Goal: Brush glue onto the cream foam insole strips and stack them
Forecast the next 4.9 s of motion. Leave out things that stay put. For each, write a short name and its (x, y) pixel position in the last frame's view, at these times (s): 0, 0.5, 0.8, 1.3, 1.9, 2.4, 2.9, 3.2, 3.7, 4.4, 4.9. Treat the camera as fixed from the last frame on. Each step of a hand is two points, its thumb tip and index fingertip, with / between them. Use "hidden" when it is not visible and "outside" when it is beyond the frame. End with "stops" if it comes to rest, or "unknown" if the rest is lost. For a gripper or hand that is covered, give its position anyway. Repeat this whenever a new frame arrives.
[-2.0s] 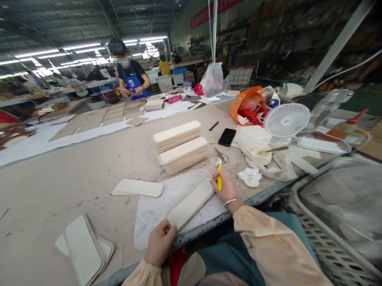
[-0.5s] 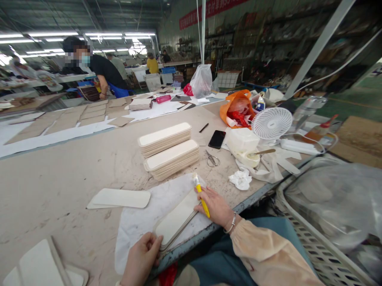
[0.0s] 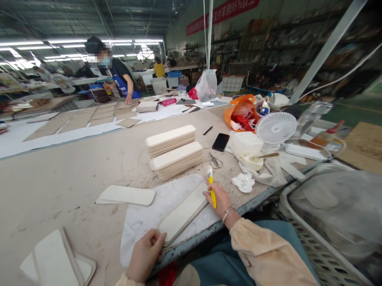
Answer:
yellow glue brush: (212, 189) (226, 178) (239, 170) (249, 169) (240, 171) (234, 174) (237, 174) (233, 167) (210, 139) (218, 149) (226, 196)
cream foam insole strip: (184, 212) (193, 205) (209, 204) (220, 205) (216, 215) (216, 220) (211, 213) (200, 206) (175, 157) (176, 153) (176, 153)
left hand: (165, 231)/(161, 245) (165, 216)/(164, 201) (198, 227)/(198, 208) (208, 226)/(208, 213) (211, 225)/(213, 223) (224, 225)/(220, 214) (208, 254)/(205, 241) (194, 241)/(194, 233) (157, 160)/(156, 172) (153, 173)/(148, 169) (182, 238)/(175, 210)
right hand: (206, 192)/(208, 192) (215, 186)/(226, 180) (230, 174)/(238, 171) (237, 171)/(245, 169) (229, 174)/(237, 172) (223, 178)/(231, 176) (226, 176)/(235, 173) (221, 168)/(230, 165) (201, 140)/(207, 141) (210, 152)/(214, 151) (216, 201)/(222, 198)

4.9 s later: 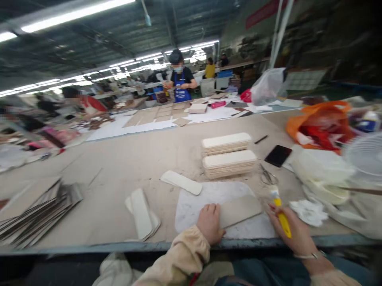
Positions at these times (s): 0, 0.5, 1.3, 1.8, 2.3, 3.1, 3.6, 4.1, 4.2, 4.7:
yellow glue brush: (282, 214) (312, 247) (375, 191) outside outside (230, 214) (243, 209) (282, 206) (280, 208) (233, 221)
right hand: (268, 214)/(275, 214) (294, 244)/(300, 240) (364, 182)/(358, 194) unknown

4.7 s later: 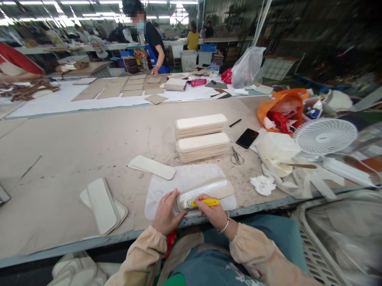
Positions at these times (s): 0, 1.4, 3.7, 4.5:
yellow glue brush: (202, 203) (241, 195) (263, 186) (261, 185)
cream foam insole strip: (153, 167) (153, 167) (151, 168) (217, 185)
left hand: (184, 211)/(178, 190) (184, 210)/(179, 190) (165, 173)/(162, 171) (196, 192)/(188, 189)
right hand: (198, 201)/(196, 205) (236, 192)/(234, 195) (266, 184)/(263, 185) (255, 190)/(256, 186)

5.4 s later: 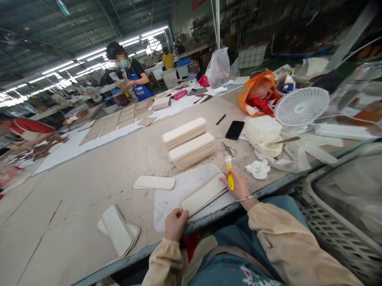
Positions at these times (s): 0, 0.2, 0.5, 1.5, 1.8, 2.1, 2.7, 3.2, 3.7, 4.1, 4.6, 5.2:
yellow glue brush: (230, 175) (229, 176) (233, 175) (235, 177) (236, 177) (236, 178) (235, 177) (239, 173) (243, 162) (247, 163) stops
cream foam insole strip: (204, 195) (204, 194) (205, 196) (213, 189) (213, 189) (213, 189) (214, 189) (214, 191) (219, 195) (227, 194) (228, 197) (229, 200)
grey-beige backing strip: hidden hidden hidden hidden hidden hidden hidden (217, 196) (226, 200) (233, 198) (233, 200) (232, 202)
left hand: (187, 211)/(185, 219) (187, 211)/(184, 219) (186, 211)/(182, 212) (204, 202)/(201, 191) (204, 202)/(201, 192) (205, 199)/(200, 188) (206, 197)/(202, 187) (210, 199)/(206, 196) (217, 192)/(219, 191) (223, 211)/(228, 214) (229, 218)/(228, 218) (229, 222)/(229, 222)
right hand: (222, 177)/(226, 176) (222, 178)/(225, 175) (226, 178)/(229, 174) (228, 183)/(231, 176) (229, 183)/(232, 176) (229, 184)/(232, 176) (228, 184)/(231, 177) (228, 182)/(235, 174) (230, 168)/(239, 164) (236, 169)/(245, 164) stops

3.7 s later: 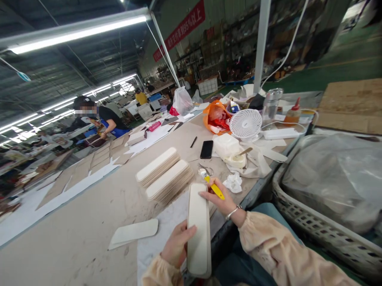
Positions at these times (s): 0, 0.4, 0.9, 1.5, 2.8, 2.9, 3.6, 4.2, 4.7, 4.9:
yellow glue brush: (213, 185) (218, 184) (218, 185) (220, 186) (218, 188) (218, 188) (214, 190) (216, 199) (211, 200) (210, 208)
cream foam insole strip: (198, 230) (208, 224) (210, 226) (212, 230) (212, 230) (211, 231) (206, 238) outside outside outside
grey-beige backing strip: (207, 233) (216, 226) (216, 228) (216, 232) (214, 231) (214, 232) (208, 239) outside outside outside
left hand: (196, 226)/(200, 222) (209, 246)/(216, 246) (216, 253)/(218, 252) (217, 258)/(219, 257) (209, 226)/(212, 224) (209, 226)/(212, 225) (206, 232)/(208, 231) outside outside outside/(115, 285)
right hand: (202, 195)/(210, 187) (210, 192)/(217, 185) (210, 194)/(216, 187) (210, 195)/(217, 187) (210, 197)/(216, 189) (209, 198)/(216, 189) (210, 198)/(215, 191) (209, 204)/(213, 197) (205, 205)/(211, 199) (205, 208)/(205, 205)

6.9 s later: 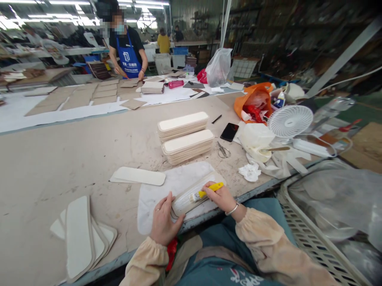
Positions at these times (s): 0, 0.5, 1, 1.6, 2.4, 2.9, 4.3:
yellow glue brush: (208, 191) (233, 176) (243, 172) (257, 167) (238, 171) (236, 172) (219, 186)
cream foam insole strip: (140, 176) (140, 176) (140, 176) (144, 176) (196, 190) (202, 190) (192, 197)
left hand: (181, 213)/(171, 192) (181, 213)/(172, 192) (168, 192)/(161, 181) (153, 171)/(153, 175) (184, 201)/(180, 195) (183, 206)/(178, 211) (178, 206)/(172, 201)
right hand: (204, 188)/(204, 192) (230, 173)/(227, 177) unknown

